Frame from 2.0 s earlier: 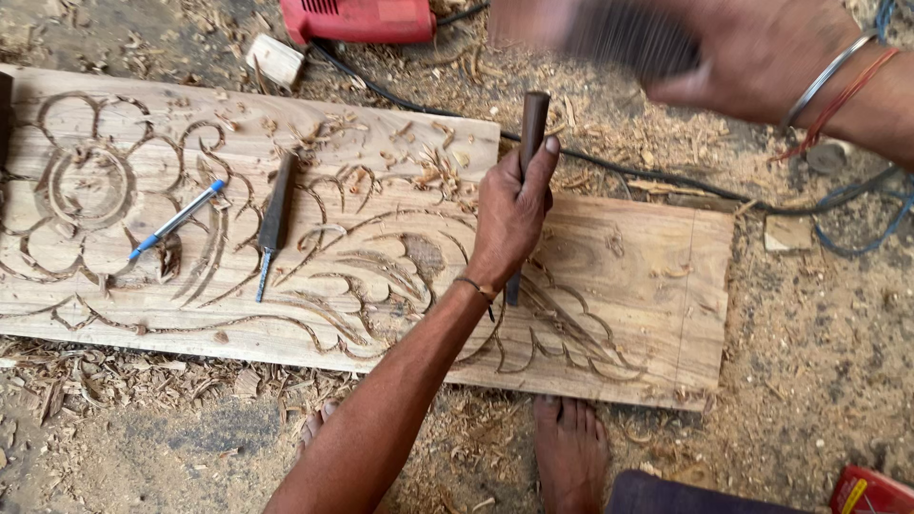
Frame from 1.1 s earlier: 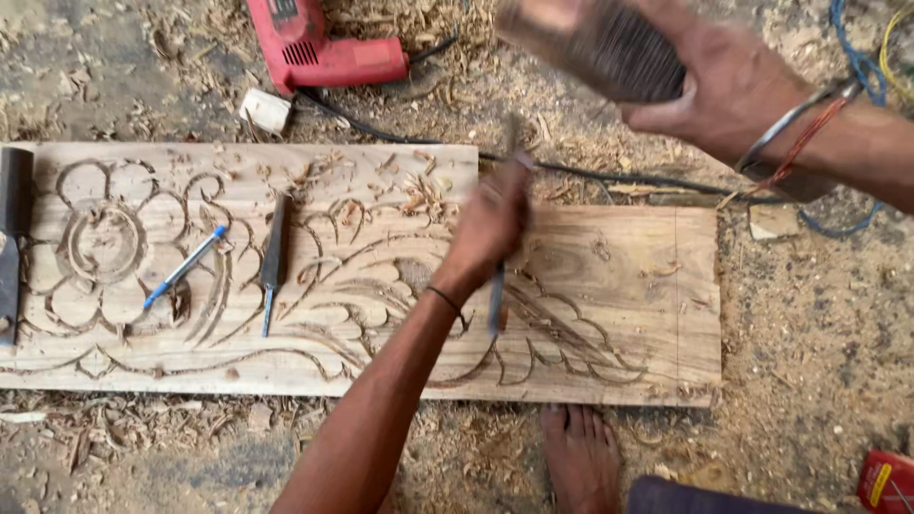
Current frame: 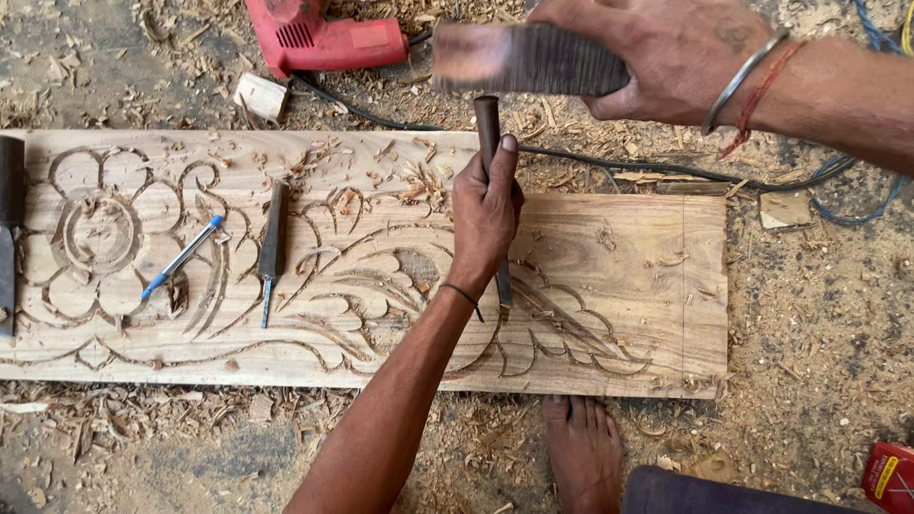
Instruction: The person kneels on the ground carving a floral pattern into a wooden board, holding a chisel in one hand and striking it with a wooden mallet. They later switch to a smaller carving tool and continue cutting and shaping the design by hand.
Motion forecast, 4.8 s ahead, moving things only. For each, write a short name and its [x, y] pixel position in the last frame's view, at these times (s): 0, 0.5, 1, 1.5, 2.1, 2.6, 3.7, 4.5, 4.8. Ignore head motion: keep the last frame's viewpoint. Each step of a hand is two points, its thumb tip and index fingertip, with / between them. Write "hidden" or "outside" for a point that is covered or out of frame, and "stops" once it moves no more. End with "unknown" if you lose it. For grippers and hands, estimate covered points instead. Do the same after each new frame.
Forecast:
flat chisel with brown handle: [496, 203] [504, 214] [492, 204] [504, 207] [518, 214] [529, 222] [507, 210] [504, 210] [507, 225]
wooden mallet: [607, 64] [613, 77] [614, 70] [635, 30] [669, 41] [709, 55] [665, 47] [643, 47] [645, 53]
left hand: [508, 142]/[516, 179] [519, 160]/[525, 197] [502, 148]/[512, 184] [517, 152]/[527, 189] [541, 161]/[534, 197] [558, 171]/[551, 208] [521, 156]/[523, 196] [517, 156]/[526, 193] [522, 168]/[522, 210]

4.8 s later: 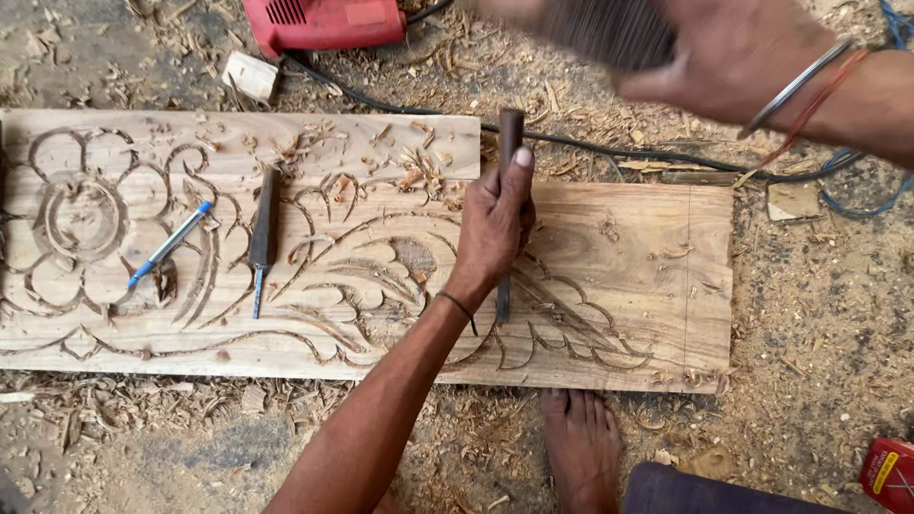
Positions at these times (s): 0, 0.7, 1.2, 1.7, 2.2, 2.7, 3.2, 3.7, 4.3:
flat chisel with brown handle: [507, 214] [513, 210] [522, 218] [527, 221] [511, 213] [505, 201] [510, 206] [502, 192] [508, 211]
wooden mallet: [651, 37] [653, 44] [664, 81] [691, 95] [707, 69] [697, 32] [654, 50] [662, 26] [671, 10]
left hand: [523, 156]/[522, 199] [527, 159]/[525, 200] [544, 162]/[533, 210] [552, 172]/[542, 217] [521, 154]/[523, 200] [513, 146]/[521, 193] [523, 155]/[524, 200] [507, 140]/[519, 185] [515, 157]/[519, 202]
right hand: [550, 411]/[564, 374] [551, 399]/[569, 382] [550, 412]/[563, 388] [553, 388]/[572, 381] [548, 398]/[568, 374] [552, 396]/[576, 382] [548, 405]/[571, 384] [552, 406]/[569, 381] [625, 143]/[620, 55]

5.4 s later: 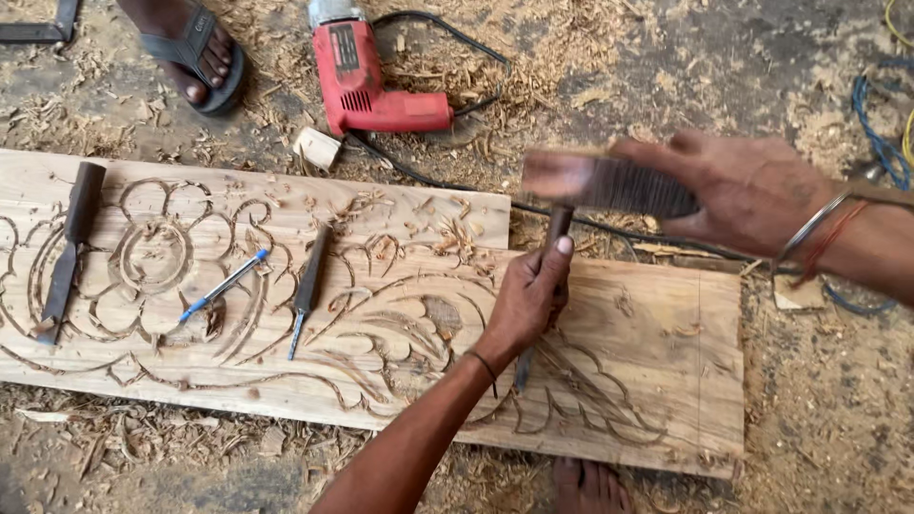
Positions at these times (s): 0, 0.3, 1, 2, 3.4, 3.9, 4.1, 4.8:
flat chisel with brown handle: [543, 291] [532, 278] [544, 286] [546, 298] [553, 301] [555, 306] [552, 314] [554, 300]
wooden mallet: [677, 194] [711, 135] [683, 195] [734, 171] [722, 199] [733, 207] [726, 230] [715, 210]
left hand: [563, 246]/[557, 288] [544, 230]/[545, 269] [563, 238]/[555, 278] [567, 239]/[557, 292] [579, 253]/[566, 297] [588, 260]/[570, 303] [584, 266]/[565, 312] [584, 249]/[566, 294]
right hand: [668, 227]/[638, 155] [674, 176]/[680, 79] [655, 217]/[628, 132] [694, 210]/[690, 119] [689, 233]/[676, 146] [693, 242]/[684, 163] [700, 257]/[682, 177] [686, 241]/[665, 152]

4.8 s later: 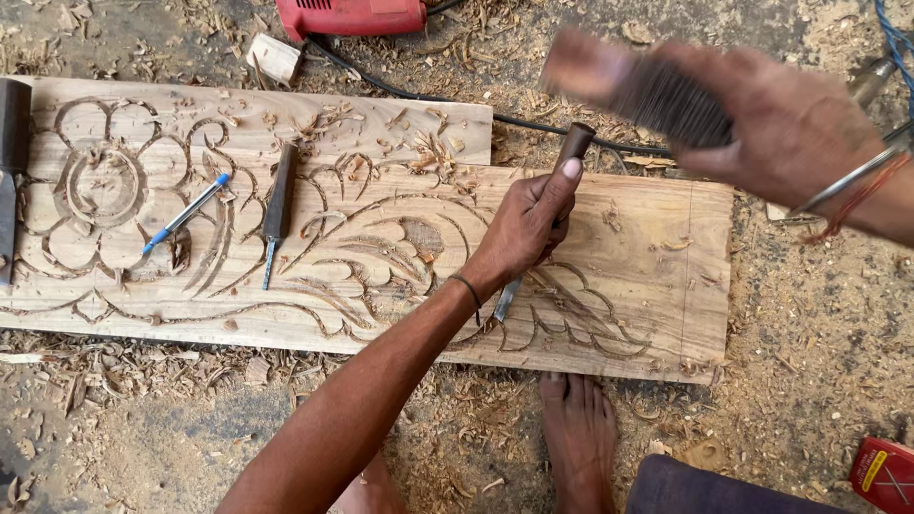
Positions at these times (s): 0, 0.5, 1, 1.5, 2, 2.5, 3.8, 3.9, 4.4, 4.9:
flat chisel with brown handle: [540, 223] [541, 230] [543, 237] [535, 228] [543, 239] [546, 246] [545, 236] [546, 239] [548, 248] [557, 263]
wooden mallet: [711, 117] [707, 139] [717, 152] [741, 113] [724, 141] [743, 144] [723, 154] [749, 130] [733, 162] [746, 193]
left hand: [572, 166]/[553, 217] [570, 173]/[549, 225] [572, 182]/[547, 235] [562, 174]/[548, 221] [574, 189]/[551, 241] [580, 198]/[552, 251] [573, 180]/[552, 238] [576, 185]/[554, 240] [580, 198]/[553, 252] [597, 211]/[564, 265]
right hand: [678, 154]/[662, 51] [686, 174]/[668, 84] [700, 185]/[680, 100] [701, 154]/[712, 51] [685, 180]/[679, 90] [691, 199]/[680, 108] [690, 183]/[683, 88] [696, 168]/[710, 63] [693, 193]/[693, 97] [713, 221]/[707, 139]

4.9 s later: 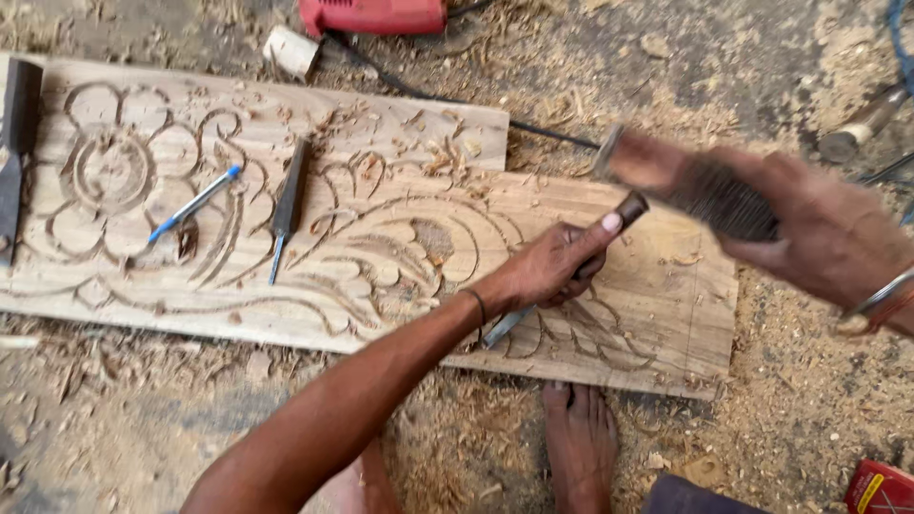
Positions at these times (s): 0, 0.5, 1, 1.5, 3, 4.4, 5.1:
flat chisel with brown handle: [563, 271] [561, 259] [556, 265] [566, 281] [569, 275] [554, 231] [491, 148]
wooden mallet: [754, 211] [768, 180] [772, 174] [759, 222] [805, 243] [752, 286] [702, 271]
left hand: [605, 221]/[570, 274] [603, 202]/[564, 257] [598, 207]/[561, 264] [621, 232]/[578, 281] [618, 222]/[573, 280] [578, 184]/[558, 244] [497, 115]/[515, 141]
right hand: [720, 237]/[718, 155] [723, 218]/[751, 122] [718, 209]/[745, 113] [728, 254]/[725, 165] [736, 258]/[791, 172] [712, 315]/[763, 222] [676, 286]/[719, 245]

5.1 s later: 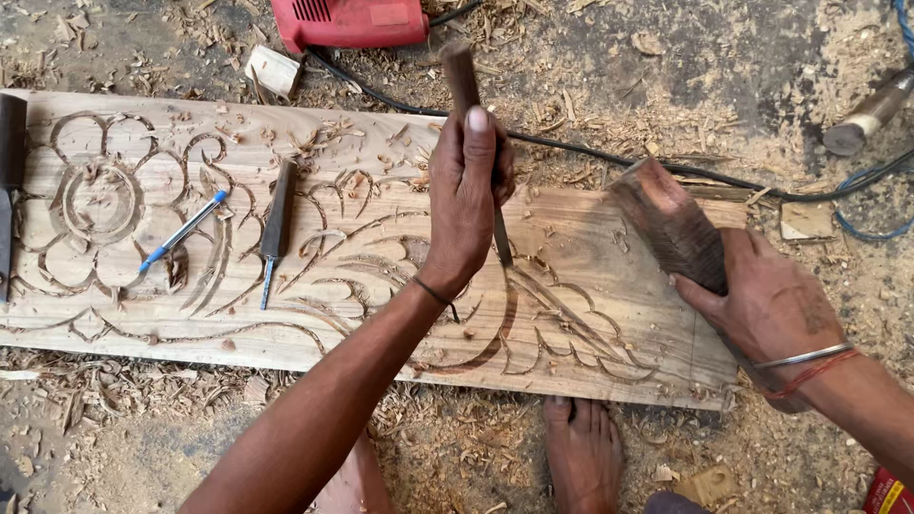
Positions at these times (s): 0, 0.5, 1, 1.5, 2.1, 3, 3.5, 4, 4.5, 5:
flat chisel with brown handle: [481, 157] [511, 194] [644, 246] [757, 384] [676, 441] [549, 389] [544, 395] [552, 395] [552, 387] [549, 372]
left hand: [485, 125]/[506, 148] [499, 144]/[531, 160] [673, 253]/[689, 242] [553, 245]/[570, 175] [519, 409]/[536, 377] [541, 335]/[553, 344] [542, 331]/[550, 346] [547, 327]/[559, 349] [547, 320]/[556, 350] [544, 307]/[554, 336]
right hand: [681, 287]/[724, 242] [660, 262]/[683, 198] [746, 227]/[696, 214] [840, 484]/[810, 440] outside/[695, 479] [545, 449]/[564, 412] [535, 443]/[550, 401] [547, 433]/[566, 394] [552, 428]/[564, 391] [548, 422]/[564, 392]

